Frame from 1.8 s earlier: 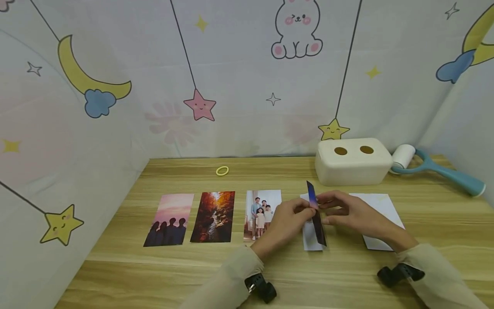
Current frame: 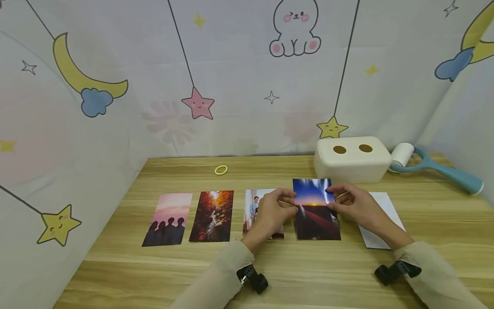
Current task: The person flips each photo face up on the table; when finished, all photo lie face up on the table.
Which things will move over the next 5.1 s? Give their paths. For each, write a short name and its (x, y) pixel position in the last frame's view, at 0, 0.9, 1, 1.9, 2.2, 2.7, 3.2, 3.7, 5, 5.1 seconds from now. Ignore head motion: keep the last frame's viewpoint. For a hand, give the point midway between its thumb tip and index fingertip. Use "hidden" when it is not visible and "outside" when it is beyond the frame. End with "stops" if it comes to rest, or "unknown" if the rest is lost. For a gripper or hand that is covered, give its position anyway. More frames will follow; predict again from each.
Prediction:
left hand: (293, 202) (292, 207) (292, 207) (298, 204) (318, 205) (355, 220) (367, 227) stops
right hand: (322, 196) (319, 203) (319, 203) (327, 197) (346, 188) (375, 189) (381, 198) (382, 199) (395, 210) (394, 208)

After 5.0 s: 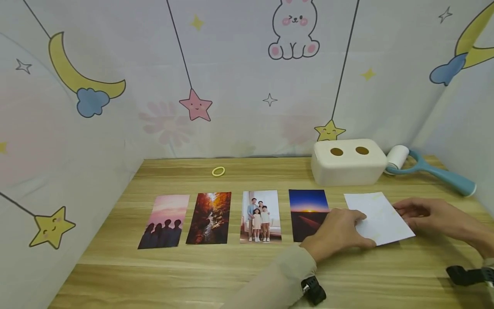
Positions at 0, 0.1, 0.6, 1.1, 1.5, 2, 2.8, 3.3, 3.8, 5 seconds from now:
blue group photo of people by a building: (378, 218) (378, 218) (373, 215) (367, 218) (366, 214) (369, 213) (368, 210) (364, 212) (363, 213) (361, 216)
left hand: (363, 229) (362, 228) (364, 219) (365, 211) (363, 211) (359, 205) (352, 200) (342, 202) (338, 205) (335, 210)
right hand: (391, 212) (390, 209) (382, 207) (368, 211) (365, 208) (365, 199) (369, 197) (367, 197) (364, 199) (361, 203)

